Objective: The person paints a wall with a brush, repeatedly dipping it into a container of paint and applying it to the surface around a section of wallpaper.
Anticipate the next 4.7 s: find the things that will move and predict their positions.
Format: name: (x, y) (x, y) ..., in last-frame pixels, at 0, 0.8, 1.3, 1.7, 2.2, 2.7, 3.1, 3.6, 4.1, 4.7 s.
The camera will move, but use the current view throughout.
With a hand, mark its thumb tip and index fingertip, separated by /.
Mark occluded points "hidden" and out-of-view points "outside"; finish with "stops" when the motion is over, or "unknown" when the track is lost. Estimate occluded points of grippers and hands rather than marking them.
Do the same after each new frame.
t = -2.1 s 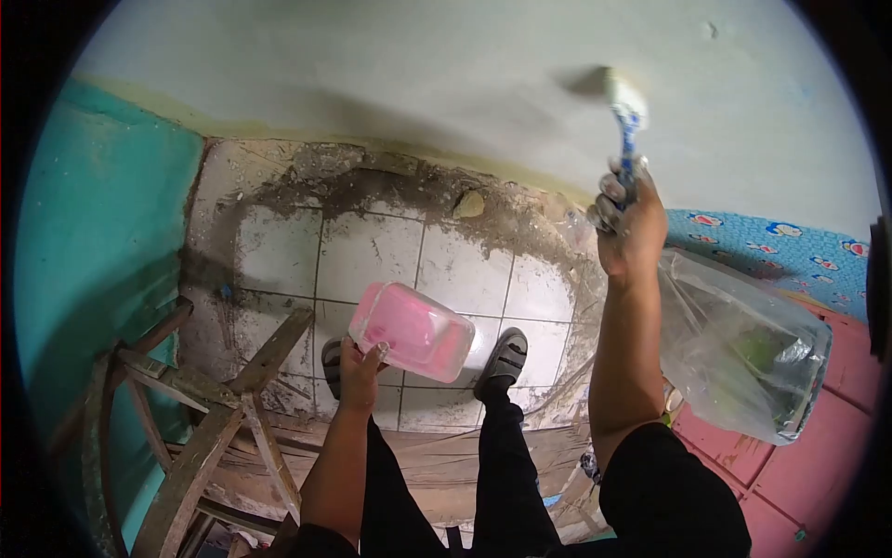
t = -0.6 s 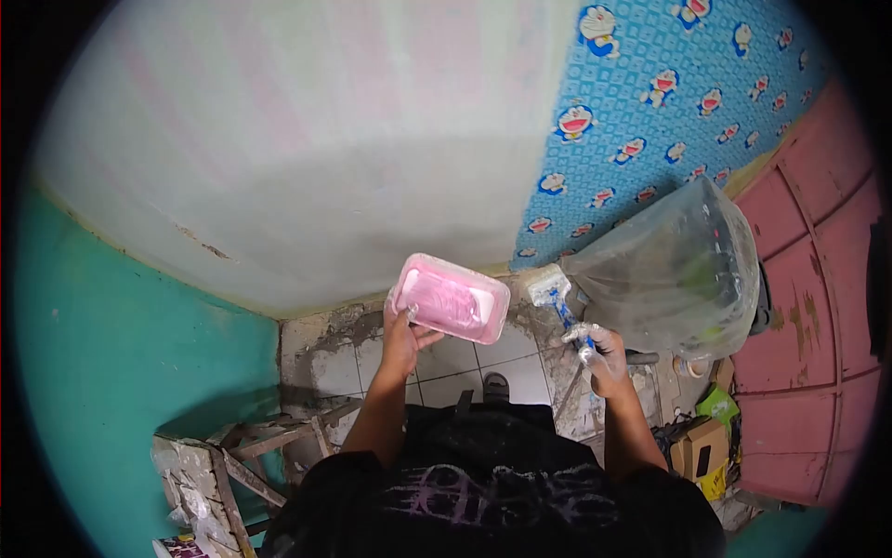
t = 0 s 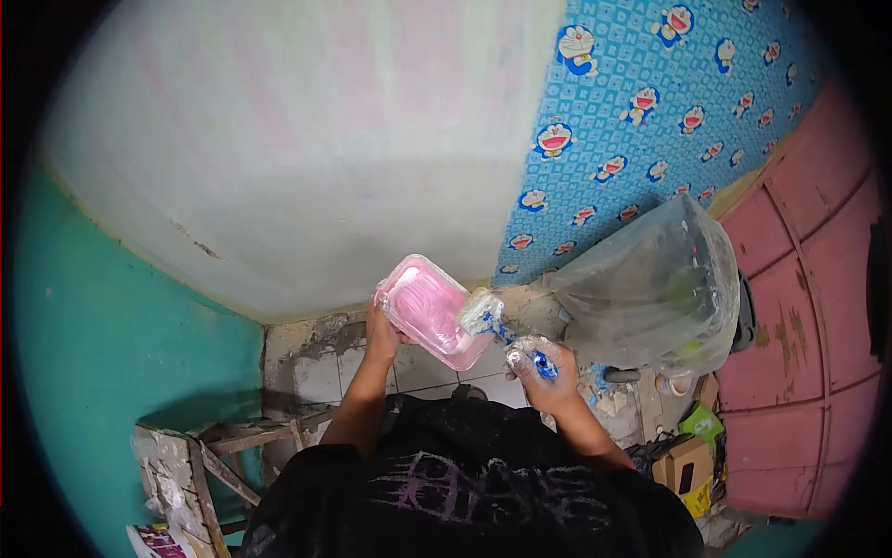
pink plastic paint tray: (433, 311) (453, 311) (410, 317) (318, 342) (242, 388) (236, 389) (243, 375) (291, 314) (354, 226) (365, 201)
blue-handled paintbrush: (499, 329) (472, 319) (421, 323) (333, 341) (257, 416) (250, 417) (266, 386) (348, 300) (449, 125) outside
left hand: (381, 292)/(396, 280) (412, 307)/(408, 289) (367, 320)/(358, 301) (283, 350)/(276, 331) (219, 393)/(214, 377) (216, 390)/(210, 373) (222, 378)/(220, 363) (254, 310)/(259, 299) (296, 199)/(327, 197) (309, 172)/(340, 174)
right hand: (518, 356)/(514, 358) (472, 331)/(477, 325) (430, 338)/(435, 330) (346, 347)/(345, 339) (252, 422)/(264, 410) (245, 424)/(258, 413) (274, 370)/(281, 377) (388, 287)/(363, 298) (508, 146)/(494, 143) outside

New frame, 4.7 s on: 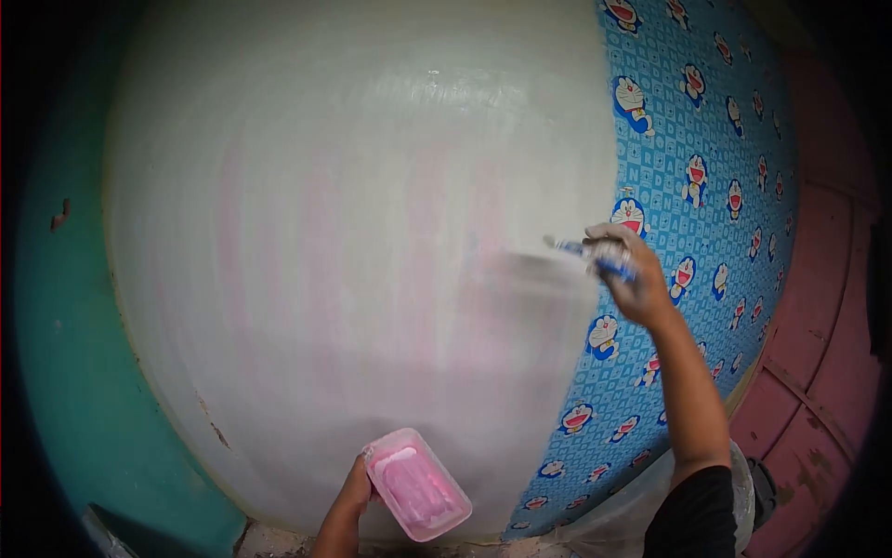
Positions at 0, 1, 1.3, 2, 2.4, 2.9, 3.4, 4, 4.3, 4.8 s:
pink plastic paint tray: (417, 484) (381, 499) (414, 504) (430, 510) (435, 510) (428, 521) (426, 524) (435, 525) (423, 526) (406, 522)
blue-handled paintbrush: (583, 251) (548, 285) (574, 128) (550, 290) (564, 37) (569, 243) (563, 230) (575, 91) (538, 220) (483, 269)
left hand: (369, 449)/(393, 453) (336, 477)/(353, 473) (367, 486)/(382, 483) (384, 502)/(398, 501) (390, 504)/(402, 505) (388, 511)/(400, 511) (389, 514)/(401, 513) (394, 519)/(407, 519) (381, 521)/(394, 520) (357, 518)/(371, 519)
right hand: (595, 263)/(593, 246) (567, 307)/(550, 300) (580, 128)/(577, 123) (556, 299)/(547, 295) (565, 47)/(559, 38) (575, 253)/(567, 249) (575, 250)/(563, 238) (576, 86)/(571, 77) (552, 252)/(538, 243) (493, 276)/(484, 268)

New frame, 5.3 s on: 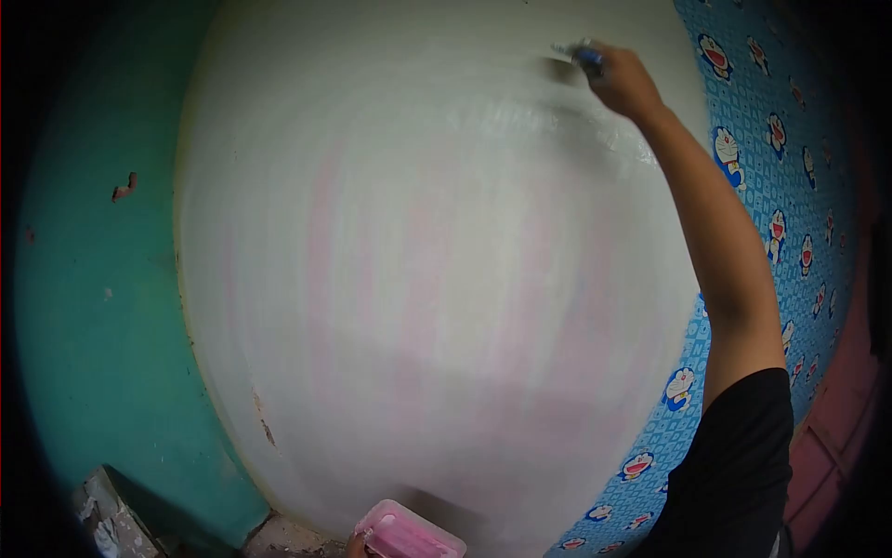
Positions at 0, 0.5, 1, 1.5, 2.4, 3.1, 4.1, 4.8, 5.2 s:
pink plastic paint tray: (410, 537) (370, 524) (347, 533) (327, 535) (330, 544) (332, 544) (378, 525) (410, 546) (417, 539)
blue-handled paintbrush: (578, 54) (477, 310) (479, 210) (487, 151) (489, 134) (496, 125) (461, 286) (468, 439) (507, 159)
left hand: (363, 528)/(378, 531) (326, 507)/(343, 502) (309, 513)/(326, 512) (283, 514)/(300, 516) (293, 519)/(310, 520) (293, 523)/(308, 521) (340, 509)/(352, 503) (370, 531)/(380, 528) (378, 521)/(388, 519)
right hand: (586, 71)/(577, 56) (495, 320)/(480, 309) (493, 237)/(472, 219) (510, 153)/(494, 143) (506, 141)/(485, 128) (510, 133)/(498, 120) (476, 296)/(458, 284) (480, 451)/(462, 440) (507, 162)/(507, 149)

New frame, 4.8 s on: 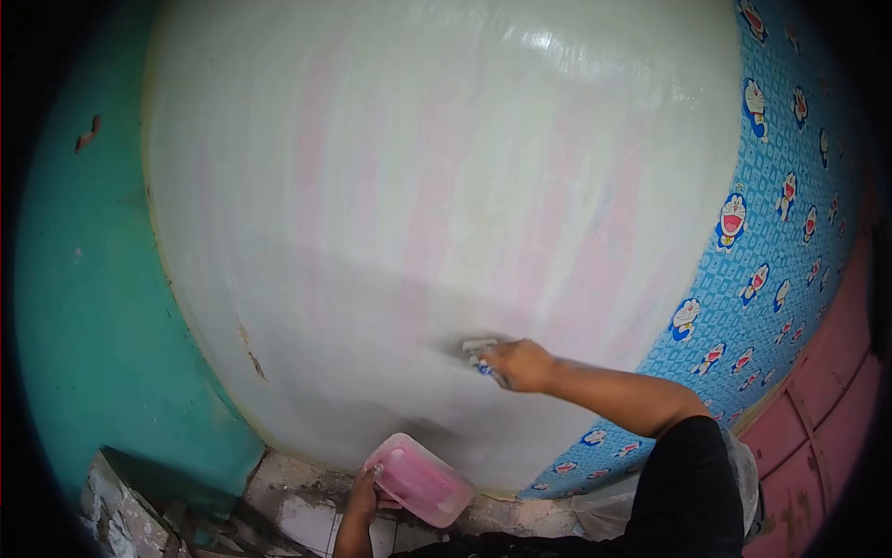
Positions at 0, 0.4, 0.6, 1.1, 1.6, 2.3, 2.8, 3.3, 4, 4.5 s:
pink plastic paint tray: (420, 480) (427, 472) (410, 467) (339, 447) (350, 443) (338, 438) (301, 440) (297, 447) (293, 450) (289, 440)
blue-handled paintbrush: (482, 357) (553, 47) (512, 94) (473, 143) (462, 146) (418, 9) (360, 296) (343, 19) (362, 357) (376, 9)
left hand: (377, 467)/(385, 461) (385, 456)/(394, 451) (373, 450)/(381, 446) (308, 426)/(323, 423) (316, 422)/(331, 420) (301, 413)/(318, 411) (267, 417)/(281, 412) (265, 420)/(280, 418) (262, 425)/(278, 426) (258, 415)/(274, 416)
right hand: (495, 370)/(475, 359) (554, 50)/(553, 37) (518, 115)/(502, 98) (482, 145)/(478, 134) (487, 181)/(453, 163) (430, 18)/outside (382, 313)/(357, 294) (349, 24)/(350, 8) (366, 368)/(364, 354) (377, 9)/outside

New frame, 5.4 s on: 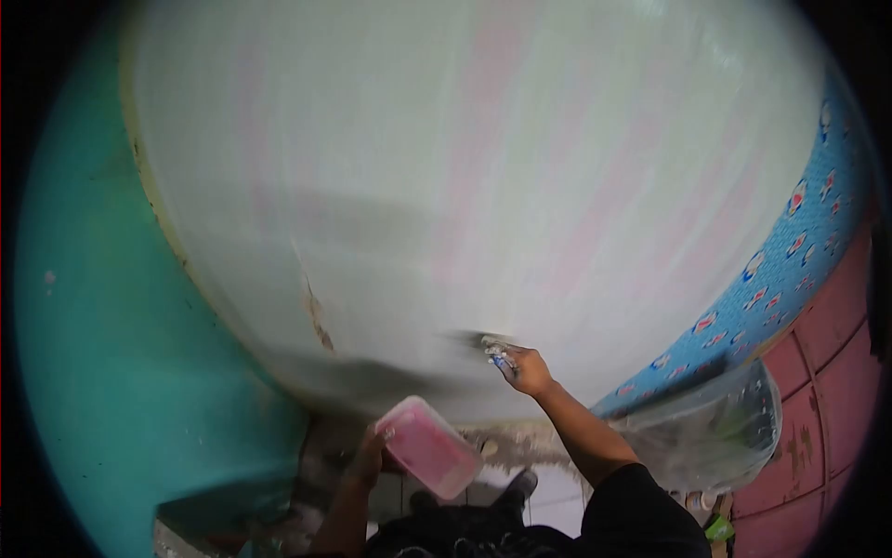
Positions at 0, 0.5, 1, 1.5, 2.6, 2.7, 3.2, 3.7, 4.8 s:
pink plastic paint tray: (429, 446) (430, 437) (400, 431) (403, 429) (396, 431) (399, 429) (398, 429) (413, 433) (400, 429)
blue-handled paintbrush: (500, 356) outside (533, 54) (442, 325) (446, 330) (436, 347) outside (526, 115) outside
left hand: (389, 431)/(396, 423) (385, 423)/(399, 418) (351, 420)/(363, 412) (358, 415)/(373, 408) (345, 421)/(358, 410) (348, 420)/(362, 410) (349, 416)/(365, 407) (362, 425)/(372, 415) (352, 423)/(362, 412)
right hand: (500, 363)/(493, 351) outside (547, 114)/(537, 91) (453, 336)/(441, 322) (456, 361)/(435, 354) (456, 365)/(440, 355) outside (537, 181)/(519, 151) outside

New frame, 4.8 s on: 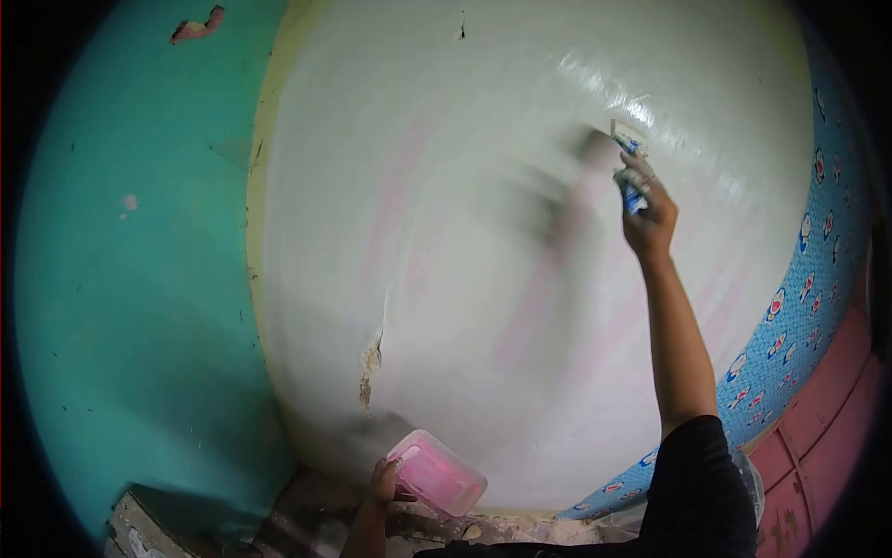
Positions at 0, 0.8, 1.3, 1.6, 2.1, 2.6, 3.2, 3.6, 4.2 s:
pink plastic paint tray: (436, 473) (421, 475) (430, 473) (430, 477) (427, 499) (508, 517) (560, 555) (530, 546) (464, 497)
blue-handled paintbrush: (631, 162) (528, 316) (655, 100) (551, 299) (492, 469) (587, 500) (615, 556) (622, 529) (565, 480)
left hand: (395, 460)/(401, 455) (377, 465)/(383, 457) (386, 460)/(395, 455) (385, 463)/(392, 456) (395, 489)/(394, 486) (487, 518)/(479, 505) (537, 556)/(536, 552) (506, 551)/(506, 545) (436, 496)/(439, 494)
right hand: (625, 180)/(622, 170) (534, 321)/(534, 311) (660, 108)/(664, 90) (550, 338)/(542, 317) (483, 468)/(484, 464) (620, 497)/(607, 493) outside/(629, 556) (635, 543)/(628, 539) (553, 497)/(551, 490)

